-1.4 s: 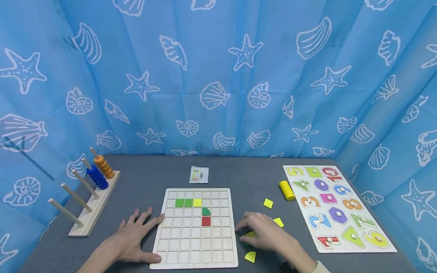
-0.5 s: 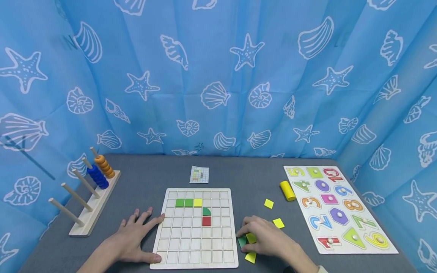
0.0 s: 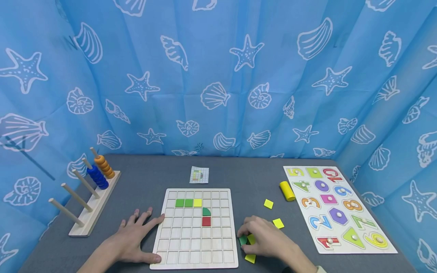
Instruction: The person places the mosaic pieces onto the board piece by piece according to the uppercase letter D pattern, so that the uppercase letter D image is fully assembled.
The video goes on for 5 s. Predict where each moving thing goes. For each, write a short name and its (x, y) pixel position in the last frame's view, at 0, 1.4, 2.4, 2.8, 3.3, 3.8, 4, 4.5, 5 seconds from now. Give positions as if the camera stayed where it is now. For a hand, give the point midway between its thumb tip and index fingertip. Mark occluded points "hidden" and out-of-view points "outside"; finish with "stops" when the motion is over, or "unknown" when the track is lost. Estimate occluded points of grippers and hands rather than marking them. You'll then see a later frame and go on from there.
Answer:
green quarter-circle tile: (243, 240) (209, 234) (205, 231) stops
right hand: (243, 244) (210, 238) (207, 235) (206, 235) (214, 236) (232, 238) (239, 245) (251, 262) (246, 256)

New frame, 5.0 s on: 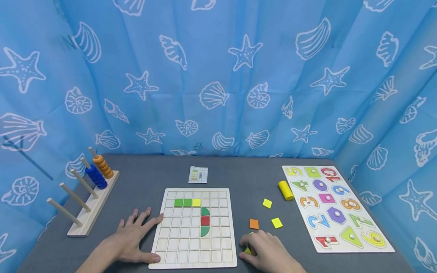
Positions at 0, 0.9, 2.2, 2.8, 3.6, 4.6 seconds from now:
yellow quarter-circle tile: (249, 251) (247, 255) (243, 254) (236, 246) (201, 242) (193, 242)
right hand: (245, 256) (249, 262) (244, 261) (237, 252) (203, 248) (197, 247)

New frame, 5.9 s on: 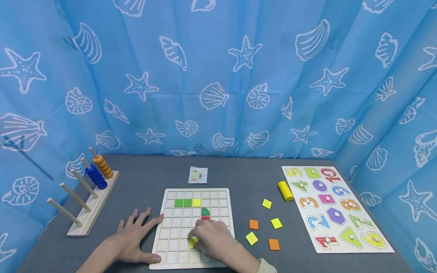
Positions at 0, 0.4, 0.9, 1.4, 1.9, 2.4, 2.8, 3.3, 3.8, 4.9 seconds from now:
orange square tile: (253, 224) (253, 224) (253, 224) (253, 224) (253, 225) (253, 225) (247, 224) (226, 225) (204, 229) (183, 244)
right hand: (196, 245) (205, 239) (237, 230) (253, 229) (254, 227) (254, 228) (248, 226) (227, 227) (205, 232) (185, 250)

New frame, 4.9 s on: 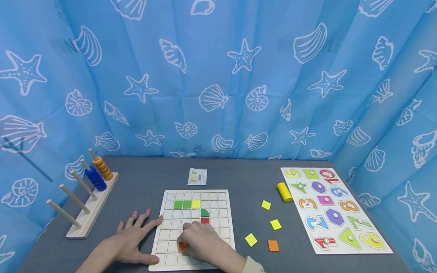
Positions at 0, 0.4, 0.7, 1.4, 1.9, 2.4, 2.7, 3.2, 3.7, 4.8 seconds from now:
orange square tile: (273, 246) (273, 246) (273, 246) (273, 246) (273, 246) (273, 246) (273, 245) (273, 246) (264, 243) (208, 240)
right hand: (184, 251) (185, 253) (186, 251) (225, 238) (258, 241) (270, 246) (272, 247) (273, 249) (265, 246) (209, 243)

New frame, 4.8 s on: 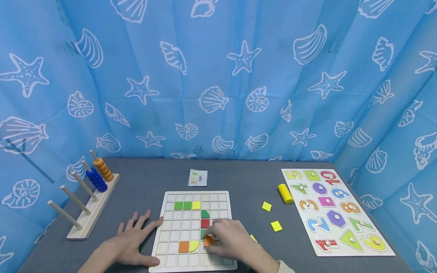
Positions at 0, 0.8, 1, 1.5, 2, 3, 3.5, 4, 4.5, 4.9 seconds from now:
orange square tile: (208, 241) (174, 246) stops
right hand: (209, 244) (176, 249) (175, 251) (173, 254) (173, 254) (193, 245) (222, 242) (245, 244) (245, 239) (248, 241)

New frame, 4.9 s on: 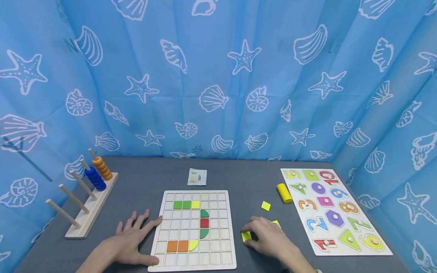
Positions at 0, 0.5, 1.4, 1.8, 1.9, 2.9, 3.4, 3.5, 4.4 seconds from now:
yellow square tile: (247, 236) (245, 237) (223, 227) (202, 223) (195, 224) (172, 234) stops
right hand: (247, 240) (244, 241) (223, 231) (202, 226) (195, 228) (173, 237) (174, 239) (175, 237) (213, 222)

